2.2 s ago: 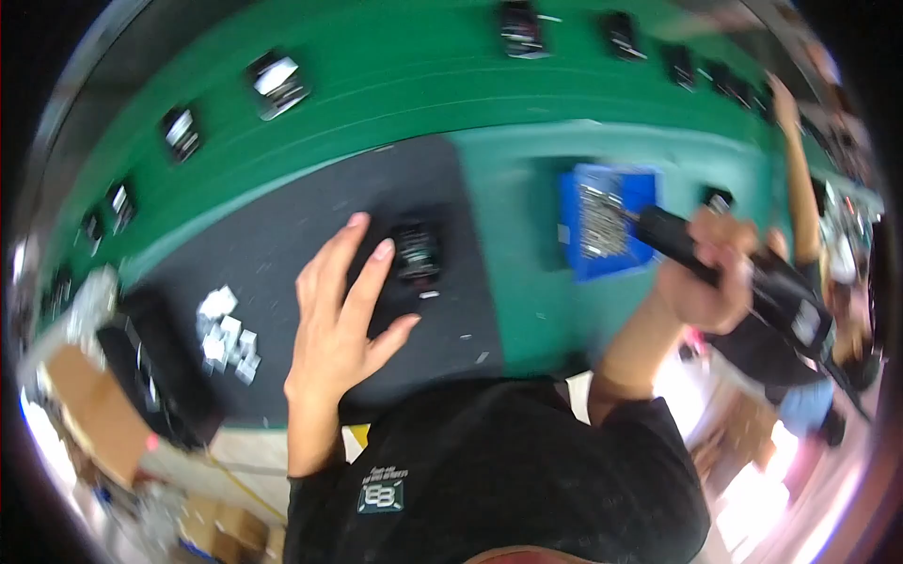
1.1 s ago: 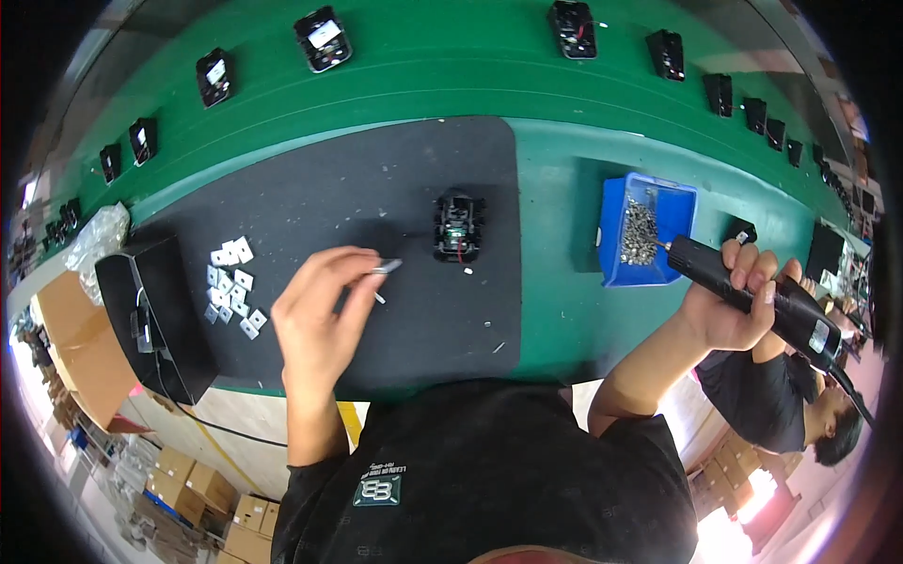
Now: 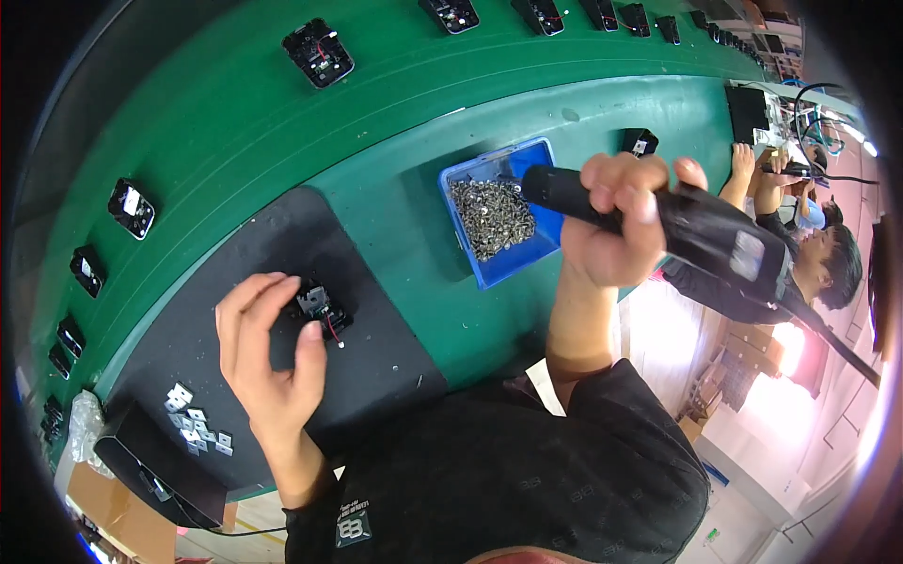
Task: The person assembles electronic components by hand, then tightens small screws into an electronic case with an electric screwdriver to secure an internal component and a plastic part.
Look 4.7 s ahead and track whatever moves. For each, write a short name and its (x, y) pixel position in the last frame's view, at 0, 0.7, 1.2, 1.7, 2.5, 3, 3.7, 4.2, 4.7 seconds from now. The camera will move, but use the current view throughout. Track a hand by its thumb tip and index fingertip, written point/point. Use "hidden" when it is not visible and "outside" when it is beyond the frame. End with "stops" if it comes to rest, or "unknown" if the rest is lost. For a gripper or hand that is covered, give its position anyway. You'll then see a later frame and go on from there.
black electric screwdriver: (660, 221) (644, 384) (624, 389) (556, 377) (392, 354) (425, 446) (634, 211) (667, 237) (710, 248)
black electronic case: (319, 307) (319, 307) (319, 307) (319, 307) (332, 313) (336, 308) (172, 179) stops
black electronic case: (317, 54) (317, 54) (317, 54) (317, 54) (317, 54) (317, 54) (317, 54) (317, 54) (291, 209)
small square metal plate: (315, 299) (315, 299) (315, 299) (315, 299) (329, 298) (331, 297) (171, 173) stops
left hand: (306, 320)/(292, 282) (451, 353)/(447, 332) (441, 355)/(439, 329) (350, 355)/(290, 293) (355, 333)/(320, 273) (354, 329)/(322, 266) (224, 190)/(181, 103) (265, 126)/(229, 51) (295, 235)/(264, 145)
right hand: (639, 201)/(689, 156) (688, 455)/(753, 387) (670, 462)/(740, 383) (599, 444)/(662, 365) (369, 382)/(403, 316) (409, 451)/(413, 456) (573, 184)/(636, 145) (642, 230)/(701, 166) (659, 229)/(701, 185)

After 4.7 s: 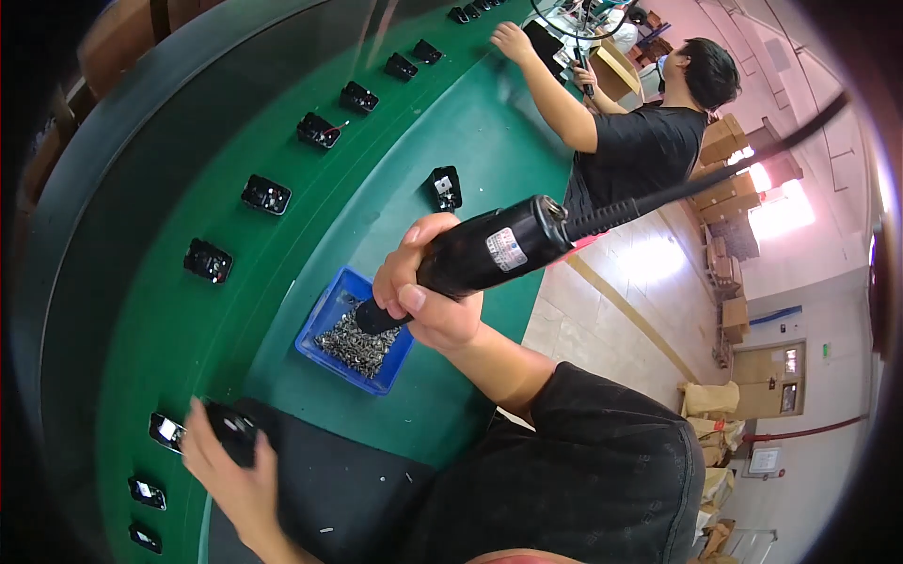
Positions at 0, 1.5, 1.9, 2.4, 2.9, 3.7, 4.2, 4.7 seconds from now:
black electric screwdriver: (463, 261) (469, 261) (455, 272) (446, 269) (443, 265) (435, 328) (430, 337) (425, 347)
black electronic case: (231, 431) (278, 474) stops
small square metal plate: hidden hidden (292, 499) (297, 479) (296, 463) (279, 466) stops
left hand: (252, 442)/(194, 403) (293, 560)/(276, 562) (301, 504)/(288, 502) (308, 479)/(293, 486) (307, 467)/(292, 467) (366, 433)/(332, 423) (376, 415)/(350, 425) (379, 414)/(352, 428)
right hand: (401, 297)/(414, 229) (438, 280)/(428, 213) (458, 265)/(442, 195) (449, 266)/(430, 196) (444, 266)/(424, 198) (481, 324)/(452, 238) unknown

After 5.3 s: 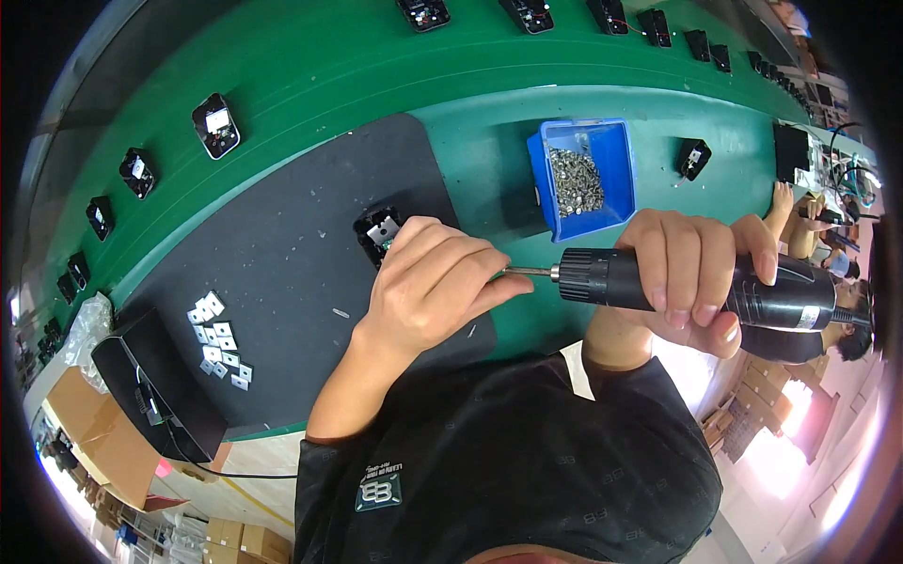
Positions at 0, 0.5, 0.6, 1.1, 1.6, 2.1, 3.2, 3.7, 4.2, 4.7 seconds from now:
black electric screwdriver: (694, 285) (666, 273) (647, 268) (506, 268) (500, 261) (539, 291) (698, 157) (708, 184) (693, 175) (703, 181)
black electronic case: (380, 233) (380, 233) (380, 233) (375, 249) (366, 248) (349, 254) (266, 62) stops
black electronic case: (423, 13) (423, 13) (423, 13) (423, 13) (423, 13) (423, 13) (330, 21) (400, 249) (416, 238) (416, 238)
small square metal plate: (382, 231) (382, 231) (382, 231) (374, 238) (368, 238) (354, 241) (266, 53) stops
left hand: (521, 285)/(498, 262) (460, 302)/(425, 235) (419, 302)/(369, 221) (393, 282)/(368, 207) (396, 278)/(373, 205) (384, 275)/(358, 206) (327, 57)/outside (375, 295)/(347, 210) (217, 342)/(183, 324) (228, 358)/(209, 354)
right hand: (727, 341)/(782, 278) (692, 333)/(751, 255) (666, 328)/(726, 249) (464, 307)/(519, 227) (455, 289)/(508, 225) (444, 325)/(474, 253) (658, 151)/(683, 120) (656, 162)/(695, 131) (645, 148)/(681, 125) (662, 159)/(688, 130)

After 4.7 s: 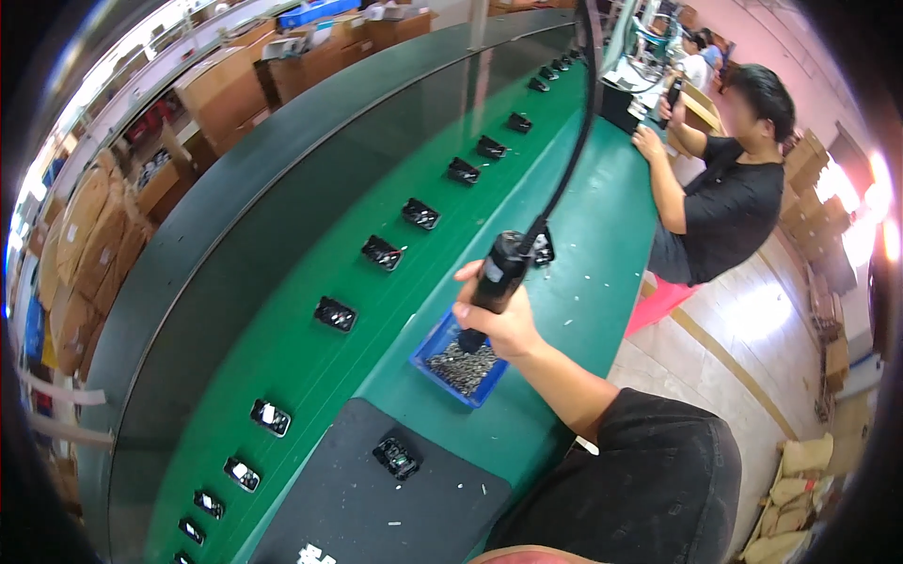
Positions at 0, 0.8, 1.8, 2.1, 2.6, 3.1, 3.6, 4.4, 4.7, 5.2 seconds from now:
black electric screwdriver: (492, 289) (493, 296) (523, 285) (520, 305) (506, 292) (511, 290) (517, 293) (554, 262) (527, 280) (514, 302)
black electronic case: (397, 455) (397, 455) (397, 455) (397, 455) (394, 444) (391, 438) (391, 438) (398, 441) (404, 438) (407, 427)
small square metal plate: hidden hidden (356, 521) (369, 487) (390, 446) (395, 441) (397, 439) hidden hidden hidden
left hand: outside (376, 559)/(363, 556) (359, 532)/(352, 528) (378, 493)/(365, 490) (398, 457)/(375, 437) (397, 455)/(385, 450) (401, 453)/(392, 450) (416, 429)/(399, 424) (420, 426)/(398, 414) (424, 421)/(404, 402)
right hand: (456, 314)/(459, 278) (453, 321)/(458, 282) (501, 290)/(501, 242) (522, 293)/(507, 247) (500, 287)/(486, 247) (503, 284)/(492, 245) (508, 287)/(498, 249) (542, 255)/(533, 226) (521, 252)/(520, 226) (513, 261)/(513, 227)

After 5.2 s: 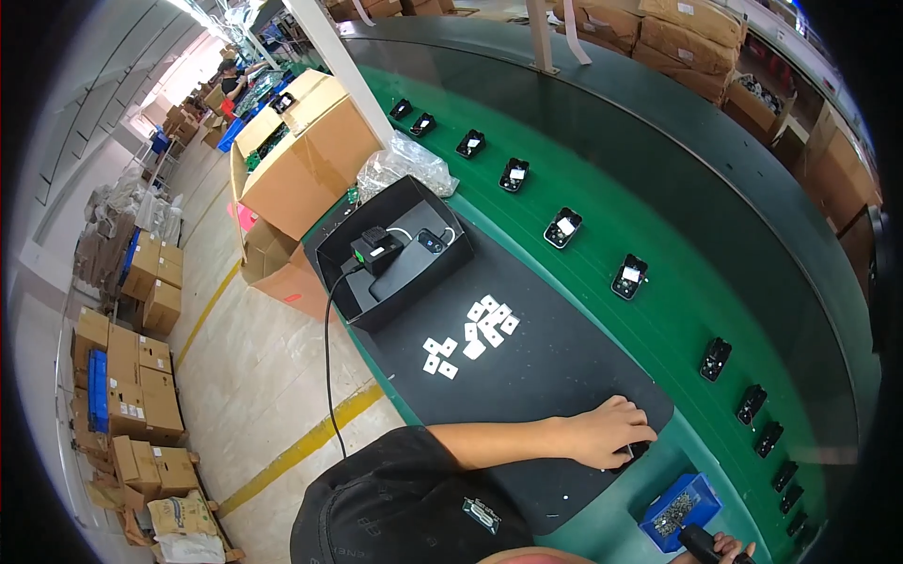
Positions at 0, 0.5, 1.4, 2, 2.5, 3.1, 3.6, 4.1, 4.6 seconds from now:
black electric screwdriver: (705, 547) (708, 553) outside outside outside outside outside (716, 549) (710, 505)
left hand: (624, 459)/(648, 442) (624, 462)/(642, 451) (620, 444)/(646, 431) (661, 536)/(681, 527) (668, 523)/(681, 523) (661, 522)/(668, 528) (657, 512)/(662, 522) (586, 468)/(648, 427) (594, 472)/(645, 443)
right hand: (738, 550)/(757, 546) (738, 551)/(756, 547) outside unknown

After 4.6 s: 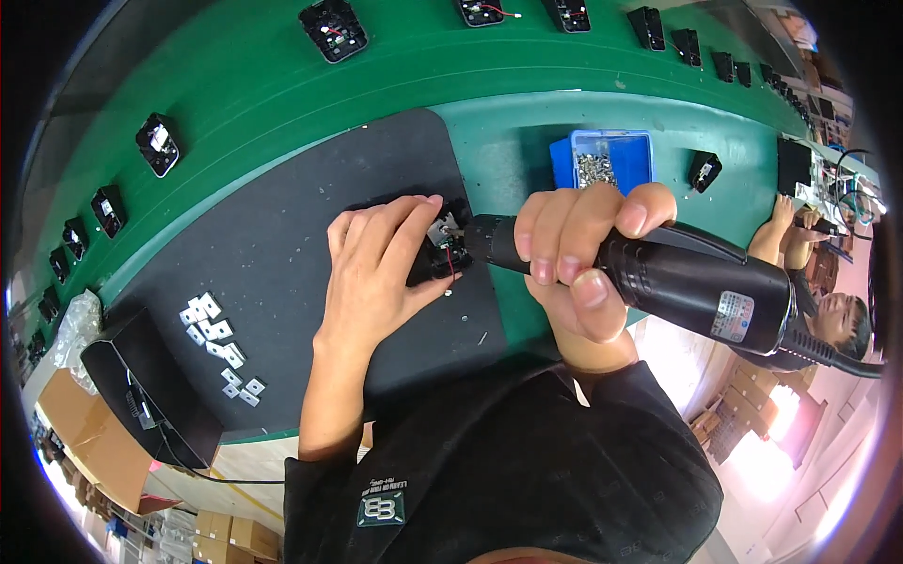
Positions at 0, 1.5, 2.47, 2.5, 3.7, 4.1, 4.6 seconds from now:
black electric screwdriver: (632, 268) (629, 261) (831, 217) (836, 235) (702, 131) (693, 117) (686, 111)
black electronic case: (158, 145) (158, 145) (158, 145) (158, 145) hidden (455, 238) (490, 268)
black electronic case: (443, 243) (447, 240) (359, 14) (357, 14) (435, 14) (435, 14) (379, 14)
small square metal plate: (443, 230) (448, 226) (367, 6) (367, 8) (440, 9) (440, 9) hidden
left hand: (439, 276)/(435, 203) (443, 275)/(448, 200) (332, 55)/outside (328, 52)/outside (319, 152)/(262, 80) (389, 245)/(367, 175) (351, 42)/outside
right hand: (580, 299)/(636, 214) (557, 281)/(621, 231) (830, 199)/(833, 174) (841, 217)/(843, 198) (672, 135)/(695, 99) (664, 132)/(676, 98) (652, 146)/(670, 112)

